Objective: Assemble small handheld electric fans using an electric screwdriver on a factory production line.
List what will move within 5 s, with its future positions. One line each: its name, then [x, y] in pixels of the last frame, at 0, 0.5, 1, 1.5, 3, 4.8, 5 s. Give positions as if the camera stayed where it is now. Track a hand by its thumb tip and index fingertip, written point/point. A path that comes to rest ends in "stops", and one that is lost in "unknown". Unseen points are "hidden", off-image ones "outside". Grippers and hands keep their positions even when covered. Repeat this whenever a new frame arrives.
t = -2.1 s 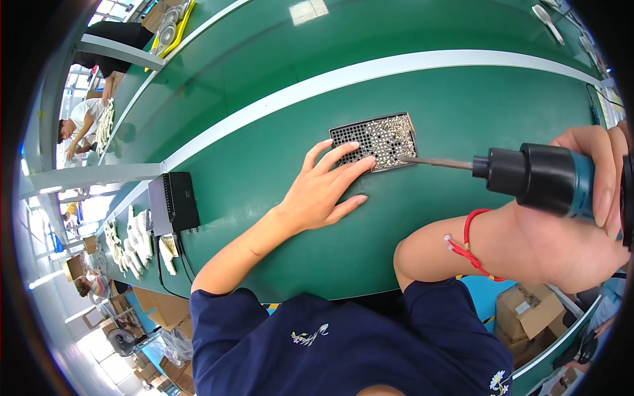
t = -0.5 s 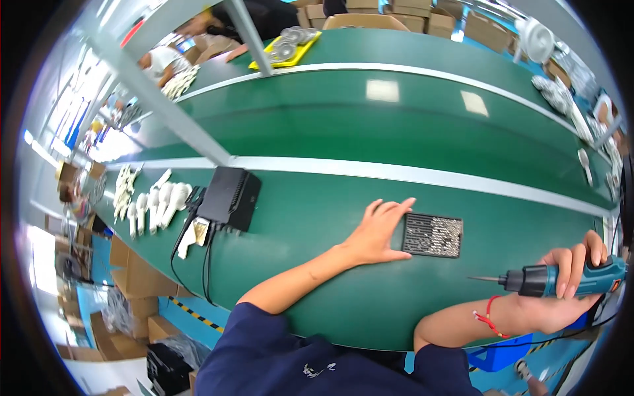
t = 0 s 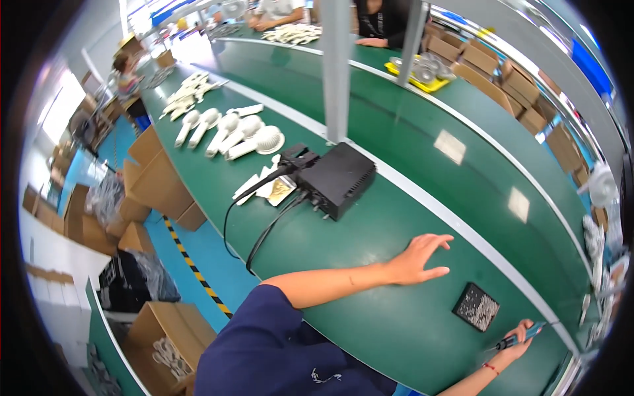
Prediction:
teal electric screwdriver: [518, 338] [513, 333] [511, 331] [513, 325] [511, 332] [522, 325] [523, 326]
left hand: [441, 275]/[449, 236] [442, 263]/[447, 244] [441, 261]/[442, 253] [442, 257]/[442, 251] [437, 268]/[438, 265] stops
right hand: [532, 331]/[532, 325] [526, 326]/[525, 319] [525, 325]/[522, 317] [528, 318]/[525, 309] [531, 325]/[523, 315] stops

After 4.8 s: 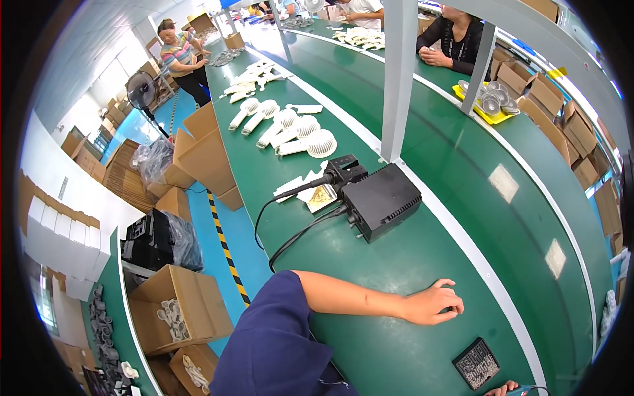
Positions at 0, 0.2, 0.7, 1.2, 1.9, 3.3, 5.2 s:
teal electric screwdriver: [513, 393] [513, 394] [507, 395] [502, 395] [502, 395] [500, 395] [501, 383]
left hand: [453, 314]/[456, 313] [455, 314]/[457, 313] [453, 315]/[456, 312] outside/[177, 320] unknown

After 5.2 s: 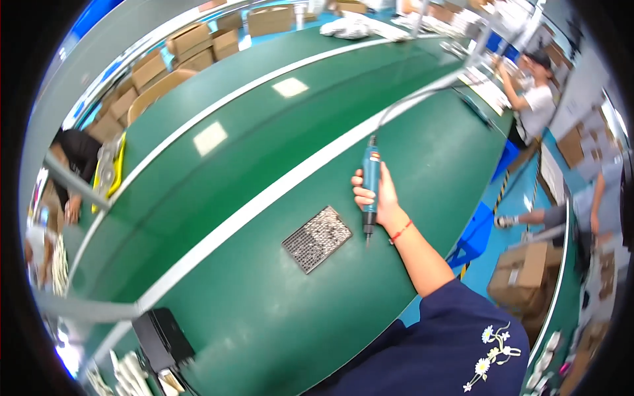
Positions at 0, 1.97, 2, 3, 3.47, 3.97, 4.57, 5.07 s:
teal electric screwdriver: [371, 186] [381, 185] [379, 185] [384, 178] [380, 183] [388, 184] [371, 191] [368, 189]
right hand: [381, 162]/[359, 173] [384, 158]/[369, 165] [383, 157]/[368, 165] [385, 157]/[371, 156] [384, 154]/[369, 164] [384, 158]/[374, 165] [382, 168]/[360, 176] [379, 167]/[358, 175]

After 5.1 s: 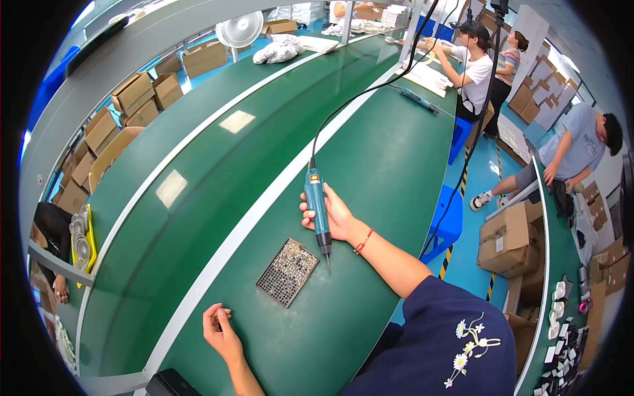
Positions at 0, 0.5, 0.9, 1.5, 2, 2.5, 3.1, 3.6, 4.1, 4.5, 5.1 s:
teal electric screwdriver: [318, 209] [318, 209] [318, 210] [317, 211] [309, 209] [336, 199] [330, 195] [326, 202] [325, 203] [327, 201] [330, 192]
right hand: [323, 184]/[304, 198] [324, 183]/[304, 197] [323, 184]/[304, 198] [321, 187]/[303, 198] [318, 183]/[302, 193] [332, 180]/[320, 181] [324, 175]/[312, 178] [320, 177]/[310, 186] [319, 175]/[308, 186] [321, 174]/[310, 187] [325, 177]/[311, 179]

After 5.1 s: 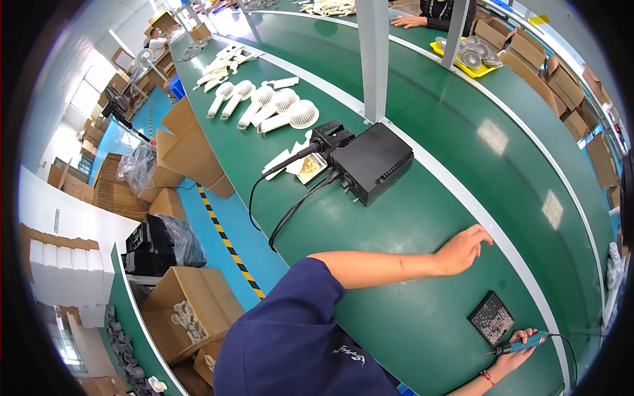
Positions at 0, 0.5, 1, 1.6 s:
teal electric screwdriver: [521, 345] [520, 338] [513, 342] [506, 345]
left hand: [472, 246]/[488, 244] [471, 241]/[480, 238] [466, 243]/[472, 245] [473, 245]/[477, 248]
right hand: [533, 341]/[535, 329] [536, 339]/[534, 325] [530, 342]/[523, 329] [521, 332]/[520, 338]

